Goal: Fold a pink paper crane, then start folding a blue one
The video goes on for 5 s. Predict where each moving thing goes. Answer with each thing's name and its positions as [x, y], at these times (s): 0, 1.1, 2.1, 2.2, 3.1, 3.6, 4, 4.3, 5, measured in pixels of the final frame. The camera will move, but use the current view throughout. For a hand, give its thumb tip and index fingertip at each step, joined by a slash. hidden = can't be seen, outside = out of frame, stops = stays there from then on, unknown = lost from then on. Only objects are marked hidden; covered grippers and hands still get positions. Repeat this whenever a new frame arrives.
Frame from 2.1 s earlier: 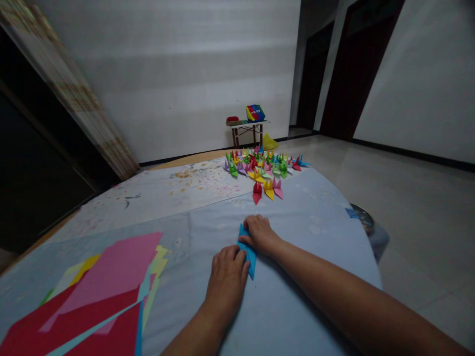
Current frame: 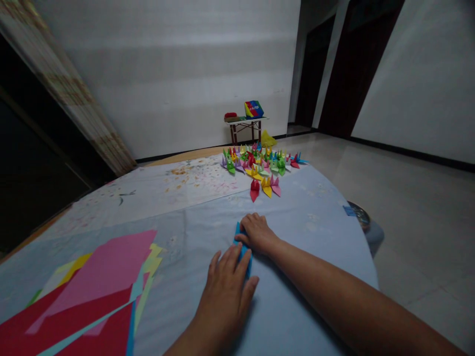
blue folded origami paper: [243, 249] [239, 248] [240, 248] [240, 248] [239, 250] [240, 247] [240, 248] [242, 247] [230, 247]
left hand: [252, 285]/[252, 260] [259, 290]/[256, 261] [262, 292]/[257, 259] [262, 291]/[257, 259] [263, 294]/[255, 260] [264, 301]/[254, 264] [264, 302]/[252, 265] [263, 303]/[251, 264] [221, 245]/[213, 234]
right hand: [237, 240]/[242, 231] [242, 245]/[233, 232] [251, 250]/[240, 236] [249, 248]/[239, 234] [244, 248]/[235, 235] unknown

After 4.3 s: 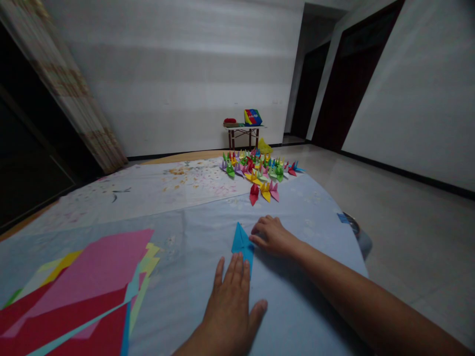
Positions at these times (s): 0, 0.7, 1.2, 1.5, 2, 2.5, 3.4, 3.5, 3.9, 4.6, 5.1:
blue folded origami paper: [243, 248] [233, 247] [235, 261] [236, 255] [237, 254] [236, 255] [237, 254] [237, 254] [239, 255] [240, 251] [239, 251]
left hand: [265, 303]/[252, 265] [225, 244]/[215, 234] [229, 253]/[235, 245] [235, 260]/[237, 246] [235, 263]/[237, 251] [235, 262]/[237, 253] [233, 264]/[240, 250] [233, 264]/[241, 250] [234, 264]/[241, 250] [233, 261]/[241, 246] [240, 272]/[247, 258]
right hand: [250, 239]/[251, 234] [237, 240]/[243, 240] [244, 247]/[239, 237] [250, 242]/[242, 238] [248, 250]/[239, 246] [244, 258]/[239, 249] [244, 258]/[237, 249] [244, 258]/[238, 249] [243, 257]/[235, 245] [250, 242]/[246, 237] [252, 247]/[247, 245]

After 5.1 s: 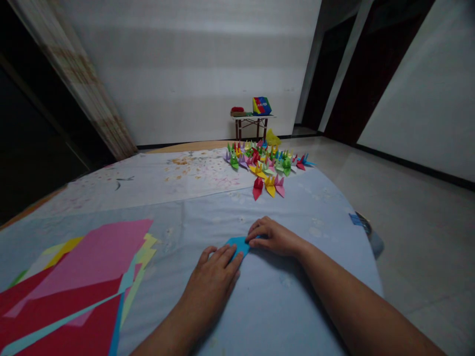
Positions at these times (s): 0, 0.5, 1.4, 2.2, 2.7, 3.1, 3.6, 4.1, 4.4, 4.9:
left hand: [236, 271]/[245, 256] [240, 275]/[244, 258] [243, 279]/[246, 254] [239, 297]/[238, 261] [249, 287]/[236, 253] [244, 297]/[225, 263] [235, 288]/[220, 284] [232, 267]/[237, 258] [232, 264]/[236, 258] [231, 255]/[233, 257]
right hand: [251, 246]/[246, 243] [256, 244]/[254, 241] [253, 241]/[254, 239] [248, 245]/[244, 241] [247, 247]/[236, 243] [247, 250]/[233, 249] [243, 264]/[233, 250] [241, 261]/[235, 249] [240, 260]/[238, 256] [240, 251]/[242, 253]

